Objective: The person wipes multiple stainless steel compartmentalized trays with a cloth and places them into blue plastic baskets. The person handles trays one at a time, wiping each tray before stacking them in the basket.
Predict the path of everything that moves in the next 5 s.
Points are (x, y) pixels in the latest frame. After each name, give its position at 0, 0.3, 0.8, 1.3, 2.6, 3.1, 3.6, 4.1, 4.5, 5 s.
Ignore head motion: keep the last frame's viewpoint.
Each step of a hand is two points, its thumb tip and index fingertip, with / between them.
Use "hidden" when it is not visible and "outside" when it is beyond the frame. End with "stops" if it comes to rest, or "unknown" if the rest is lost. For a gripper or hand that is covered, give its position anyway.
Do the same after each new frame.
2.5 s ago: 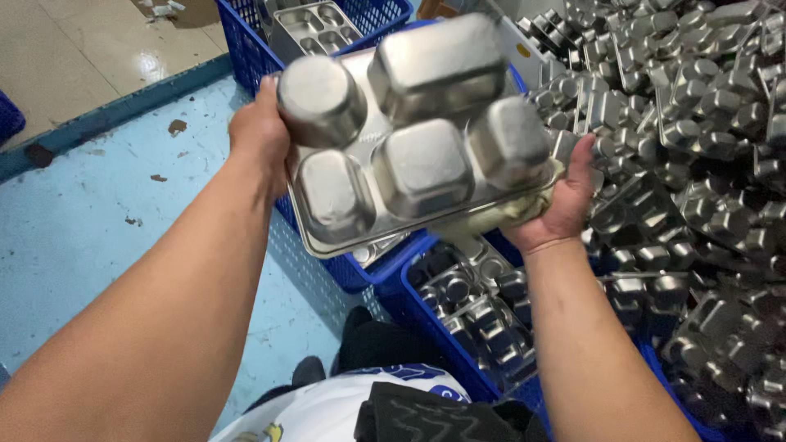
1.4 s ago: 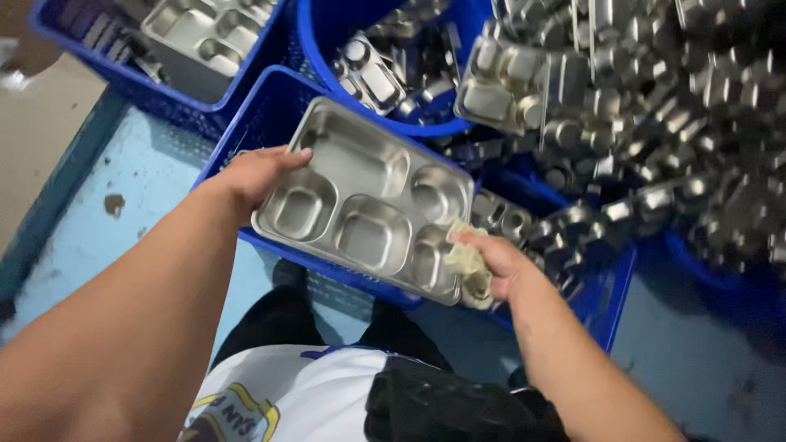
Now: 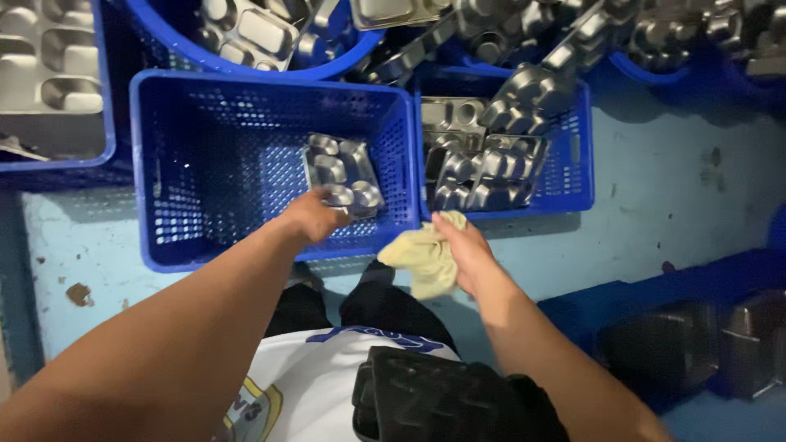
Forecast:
pale yellow cloth: (424, 255) (498, 204) (755, 114) outside (616, 138) (630, 134) (605, 156) (602, 148) (667, 106) (748, 73)
steel compartment tray: (343, 176) (329, 165) stops
steel compartment tray: (504, 176) (504, 176) (504, 176) (504, 176) (504, 176) (504, 176) (517, 138) (566, 138) (579, 133) (623, 63)
left hand: (351, 217)/(329, 196) (497, 198)/(478, 192) (738, 31)/(736, 52) outside (582, 130)/(560, 115) (652, 145)/(621, 147) (539, 128)/(528, 125) (605, 114)/(599, 120) (618, 79)/(593, 96) outside
right hand: (438, 217)/(433, 218) (515, 176)/(500, 169) outside outside (658, 154)/(643, 132) (634, 128)/(618, 144) (622, 161)/(603, 159) (605, 140)/(592, 134) (657, 100)/(642, 89) (750, 64)/(736, 53)

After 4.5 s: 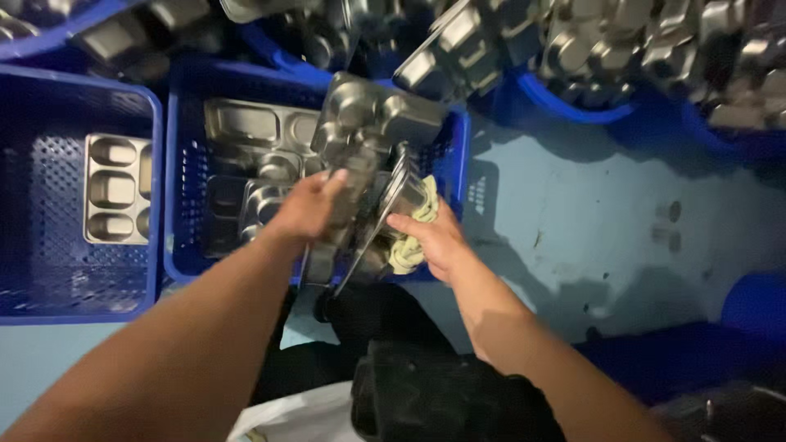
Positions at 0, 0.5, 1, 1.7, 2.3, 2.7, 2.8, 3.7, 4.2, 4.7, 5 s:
pale yellow cloth: (415, 228) (423, 238) (405, 132) outside outside outside outside hidden hidden (76, 421) hidden
steel compartment tray: (366, 221) (320, 157) (341, 188) (296, 100) (339, 151) (306, 68) (298, 65) (332, 190) (332, 180) (208, 11) outside
left hand: (346, 175)/(340, 185) outside/(280, 27) (306, 67)/(346, 56) unknown
right hand: (388, 220)/(396, 193) (423, 224)/(409, 199) (500, 78)/(385, 37) (363, 96)/outside outside (488, 66)/(469, 38) (494, 78)/(474, 31) unknown

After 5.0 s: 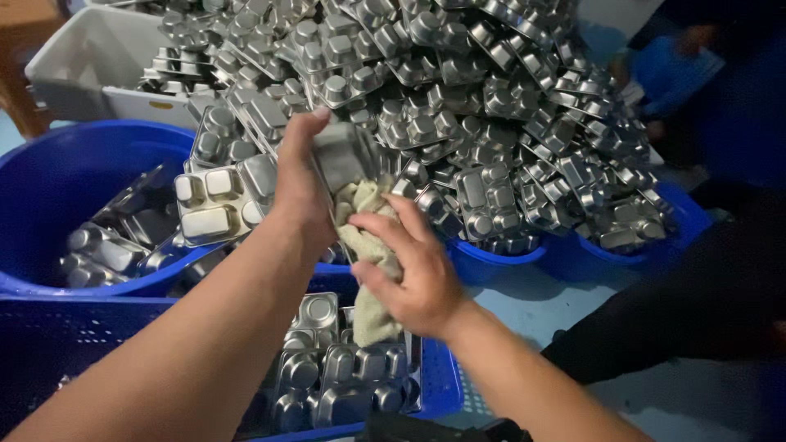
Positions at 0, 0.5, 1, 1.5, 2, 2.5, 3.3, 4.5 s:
pale yellow cloth: (371, 255) (417, 234) (455, 220) (434, 234) (412, 312) (369, 207) (382, 228) (359, 278)
steel compartment tray: (352, 203) (367, 230) (398, 249) (349, 214) (351, 233) (385, 254) (368, 278) (362, 251)
left hand: (321, 113)/(354, 132) (316, 131)/(373, 144) (392, 187)/(410, 159) (401, 280)/(395, 200) (312, 188)/(308, 192) (360, 196)/(346, 201) (360, 218)/(348, 214) (340, 204)/(328, 191)
right hand: (375, 255)/(376, 218) (435, 226)/(431, 222) (477, 187)/(444, 189) (418, 219)/(408, 221) (394, 268)/(412, 271) (343, 232)/(367, 198) (392, 200)/(385, 207) (334, 309)/(336, 268)

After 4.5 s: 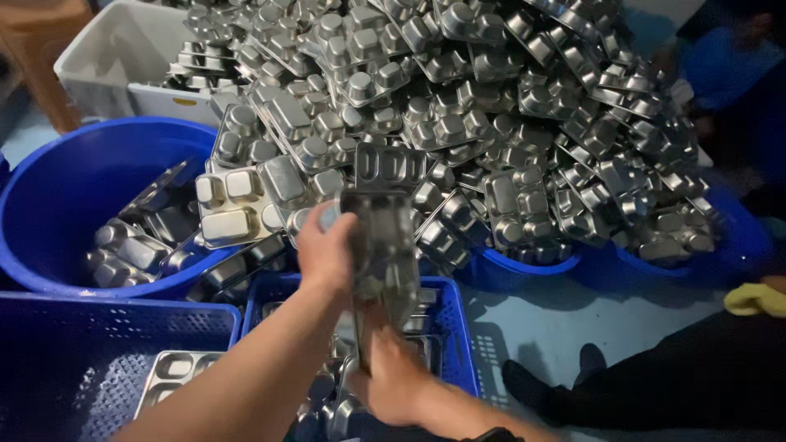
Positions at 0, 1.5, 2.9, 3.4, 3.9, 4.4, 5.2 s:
pale yellow cloth: (375, 313) (408, 332) outside outside outside (279, 433) (426, 359)
steel compartment tray: (378, 270) (391, 348) (194, 423) (225, 412) (223, 364) stops
left hand: (353, 227)/(340, 209) (222, 349)/(267, 319) outside outside outside (258, 423)/(274, 398) (417, 376)/(406, 337)
right hand: (348, 349)/(350, 301) (385, 306)/(404, 304) outside outside outside (312, 436)/(322, 416) (471, 344)/(466, 330)

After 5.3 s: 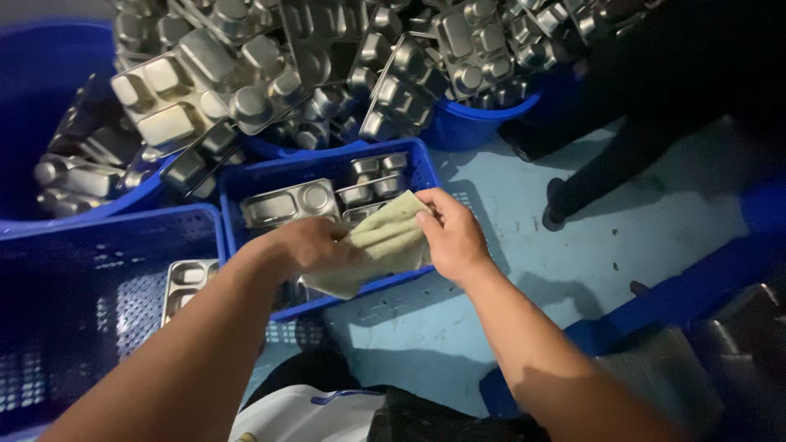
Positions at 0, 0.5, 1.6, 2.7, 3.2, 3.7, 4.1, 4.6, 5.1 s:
pale yellow cloth: (375, 243) (416, 203) (417, 229) (451, 198) (344, 103) (335, 104) (361, 117) (495, 125) (532, 141)
steel compartment tray: (371, 254) (371, 254) (371, 254) (415, 167) (344, 161) (314, 143) (319, 167) (401, 179) (422, 162)
left hand: (360, 259)/(352, 236) (402, 199)/(407, 169) (447, 234)/(448, 236) (363, 191)/(377, 187) (314, 95)/(338, 103) (227, 73)/(277, 77) (210, 99)/(268, 86) (363, 112)/(396, 107) (393, 82)/(430, 72)
right hand: (419, 213)/(411, 201) (421, 183)/(405, 162) (433, 216)/(424, 226) (472, 195)/(449, 183) (344, 134)/(332, 104) (339, 134)/(341, 107) (391, 130)/(391, 111) (501, 114)/(473, 118) (529, 114)/(495, 129)

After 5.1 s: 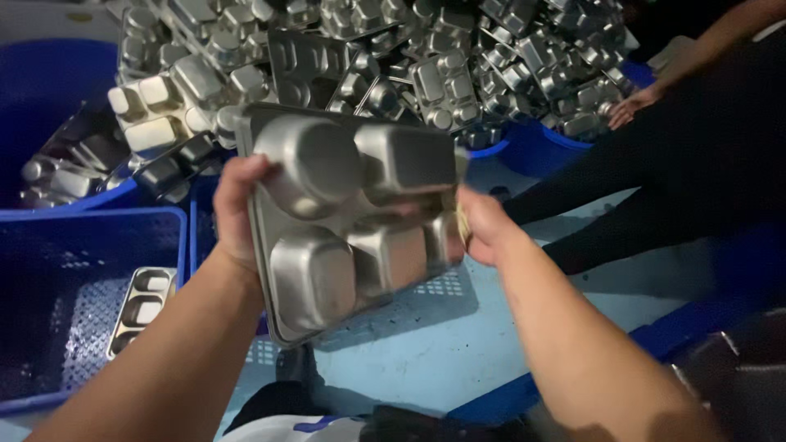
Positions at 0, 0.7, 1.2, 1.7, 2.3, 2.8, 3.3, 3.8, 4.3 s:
pale yellow cloth: (462, 209) (330, 276) (384, 260) (376, 297) (353, 218) (410, 264) (478, 238) (215, 269) (64, 378)
steel compartment tray: (352, 219) (336, 142) (354, 197) (333, 190) (370, 227) (406, 282) (408, 290) (182, 261) outside
left hand: (261, 153)/(322, 144) (326, 92)/(332, 76) (354, 250)/(374, 190) (297, 154)/(302, 153) (349, 151)/(356, 144) (367, 220)/(389, 194) (333, 234)/(355, 197) outside/(6, 221) outside
right hand: (458, 184)/(430, 194) (377, 217)/(347, 228) (399, 222)/(395, 227) (363, 241)/(374, 254) (378, 147)/(347, 159) (383, 237)/(397, 213) (459, 223)/(459, 225) (180, 273)/(196, 260) (41, 364)/(62, 356)

